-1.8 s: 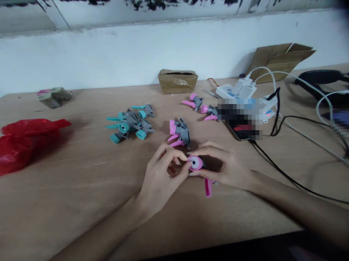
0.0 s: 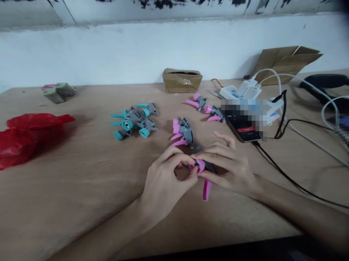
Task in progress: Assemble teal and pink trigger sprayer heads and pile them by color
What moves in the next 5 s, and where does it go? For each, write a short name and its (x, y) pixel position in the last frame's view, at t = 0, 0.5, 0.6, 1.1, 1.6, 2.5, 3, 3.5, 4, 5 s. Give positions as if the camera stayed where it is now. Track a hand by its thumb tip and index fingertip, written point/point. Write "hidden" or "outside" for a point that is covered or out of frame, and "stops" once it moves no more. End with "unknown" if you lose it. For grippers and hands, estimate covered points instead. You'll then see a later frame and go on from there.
pink and gray trigger sprayer head: (206, 170) (206, 165) (205, 168) (204, 177) (204, 165) (166, 136) (182, 127) (190, 130) stops
pink and gray trigger sprayer head: (214, 113) (214, 113) (214, 113) (214, 113) (214, 113) (214, 113) (214, 113) (214, 113) (217, 124) (224, 150)
pink and gray trigger sprayer head: (198, 102) (198, 102) (198, 102) (198, 102) (198, 102) (198, 102) (198, 102) (198, 102) (194, 103) (200, 129)
pink and gray trigger sprayer head: (185, 135) (185, 135) (185, 135) (185, 135) (185, 135) (185, 135) (185, 135) (185, 135) (185, 135) (174, 131)
left hand: (193, 168)/(195, 167) (193, 165)/(199, 159) (194, 166)/(202, 162) (191, 172)/(193, 170) (191, 161)/(198, 159) (163, 139)/(168, 138) (180, 151)/(180, 141) (183, 148)/(182, 135) (183, 151)/(185, 143) (178, 147)/(181, 144)
right hand: (199, 172)/(194, 162) (199, 170)/(196, 154) (198, 173)/(195, 157) (193, 177)/(193, 168) (196, 170)/(193, 154) (169, 135)/(172, 119) (168, 116)/(173, 113) (180, 107)/(176, 106) (188, 107)/(189, 100) (206, 137)/(199, 129)

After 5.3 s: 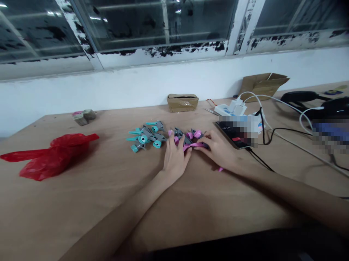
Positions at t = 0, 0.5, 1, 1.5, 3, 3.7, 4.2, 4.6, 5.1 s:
pink and gray trigger sprayer head: (189, 138) (195, 131) (199, 136) (203, 135) stops
pink and gray trigger sprayer head: (216, 156) (217, 145) (217, 168) (202, 161) (201, 171) (200, 178) (197, 184) (198, 185) (198, 182)
pink and gray trigger sprayer head: (202, 141) (204, 131) (199, 149) (192, 148) (210, 149) stops
pink and gray trigger sprayer head: (176, 133) (178, 127) (184, 127) (190, 125) stops
pink and gray trigger sprayer head: (182, 140) (188, 129) (201, 127) (207, 125) stops
left hand: (190, 149)/(185, 136) (197, 142)/(191, 126) (190, 129)/(185, 123) (175, 140)/(179, 137) (185, 167)/(188, 158) (193, 175)/(189, 167) (188, 181)/(189, 169) (188, 182)/(191, 170) (187, 180)/(193, 169)
right hand: (198, 147)/(196, 144) (200, 134)/(198, 131) (200, 162)/(196, 157) (189, 159)/(186, 157) (195, 172)/(190, 162) (195, 174)/(189, 168) (192, 179)/(186, 174) (193, 179)/(188, 174) (195, 177)/(191, 172)

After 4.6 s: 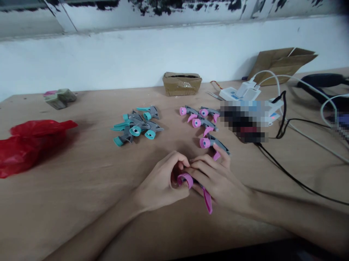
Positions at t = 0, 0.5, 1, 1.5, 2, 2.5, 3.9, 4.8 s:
pink and gray trigger sprayer head: (195, 185) (196, 180) (196, 180) (199, 173) (197, 169) (204, 163) (202, 177) (217, 112)
white ring gasket: hidden hidden hidden hidden hidden (181, 153) (194, 172) hidden
left hand: (184, 185)/(188, 171) (183, 181)/(191, 168) (186, 179)/(191, 170) (184, 172)/(185, 169) (183, 169)/(188, 171) (174, 152)/(177, 161) (191, 174)/(193, 171) (175, 159)/(179, 158)
right hand: (191, 180)/(185, 173) (193, 178)/(188, 171) (190, 184)/(186, 172) (192, 177)/(187, 164) (191, 167)/(186, 160) (196, 166)/(197, 153) (191, 182)/(197, 167) (202, 114)/(203, 104)

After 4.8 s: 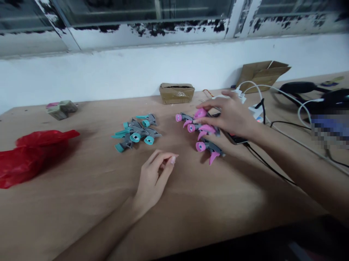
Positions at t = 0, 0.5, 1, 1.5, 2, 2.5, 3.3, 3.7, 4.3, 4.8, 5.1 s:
pink and gray trigger sprayer head: (210, 149) (210, 149) (203, 167) (193, 174) (195, 176) (195, 173) (193, 174) (195, 166) (194, 169) stops
white ring gasket: hidden hidden (195, 161) hidden hidden hidden hidden (178, 156) (187, 166) stops
left hand: (173, 161)/(177, 160) (173, 159)/(179, 159) (182, 170)/(184, 163) (187, 177)/(187, 166) (186, 182)/(190, 169) (187, 178)/(187, 170) (181, 174)/(184, 179) (174, 155)/(177, 161) (183, 166)/(181, 165) (184, 171)/(187, 168) (185, 170)/(186, 165)
right hand: (195, 121)/(195, 112) (203, 150)/(200, 140) (197, 169)/(195, 157) (185, 181)/(185, 169) (189, 179)/(189, 173) (189, 175)/(191, 171) (188, 172)/(191, 170) (189, 172)/(191, 160) (187, 177)/(186, 163) (187, 175)/(187, 163) (187, 174)/(187, 163)

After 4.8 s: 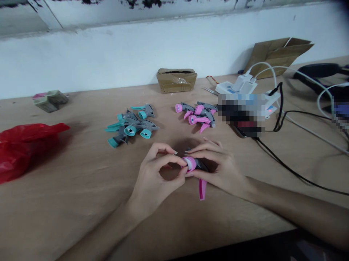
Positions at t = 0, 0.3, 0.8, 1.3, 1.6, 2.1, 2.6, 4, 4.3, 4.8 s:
pink and gray trigger sprayer head: (197, 167) (196, 168) (196, 166) (195, 169) (195, 169) (194, 169) (196, 170) (198, 179) (197, 179) (199, 170)
left hand: (183, 169)/(187, 166) (184, 168)/(185, 162) (180, 160)/(185, 163) (184, 164)/(183, 166) (183, 165)/(183, 164) (182, 164)/(185, 163) (183, 164)/(186, 166) (186, 179)/(192, 178) (184, 178)/(186, 178) (190, 169)/(188, 170)
right hand: (187, 173)/(187, 160) (187, 172)/(187, 159) (187, 174)/(188, 158) (185, 178)/(187, 163) (186, 178)/(188, 163) (186, 177)/(188, 164) (186, 179)/(188, 164) (187, 191)/(189, 175) (187, 191)/(188, 175) (190, 172)/(190, 164)

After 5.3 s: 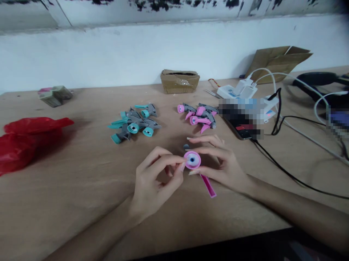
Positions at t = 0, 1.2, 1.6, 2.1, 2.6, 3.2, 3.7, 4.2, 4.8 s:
pink and gray trigger sprayer head: (201, 121) (201, 121) (201, 121) (201, 121) (201, 121) (191, 120) (198, 115) stops
pink and gray trigger sprayer head: (197, 165) (203, 125) (199, 109) (211, 112) stops
white ring gasket: (192, 159) (196, 121) hidden hidden hidden hidden hidden hidden hidden
teal and gray trigger sprayer head: (150, 128) (150, 128) (150, 128) (150, 128) (177, 147) (170, 142) (170, 143) (163, 141) (147, 130)
left hand: (180, 166)/(187, 163) (166, 154)/(172, 155) (135, 132)/(126, 121) (136, 129)/(130, 122) (174, 158)/(178, 148) (163, 145)/(162, 138) (153, 139)/(151, 130) (136, 109)/(134, 102) (137, 118)/(138, 115)
right hand: (192, 172)/(188, 155) (194, 127)/(197, 119) (189, 114)/(190, 106) (206, 141)/(201, 133) (201, 135)/(212, 108) (176, 126)/(179, 103) (179, 116)/(188, 94) (151, 150)/(159, 122) (133, 141)/(143, 118)

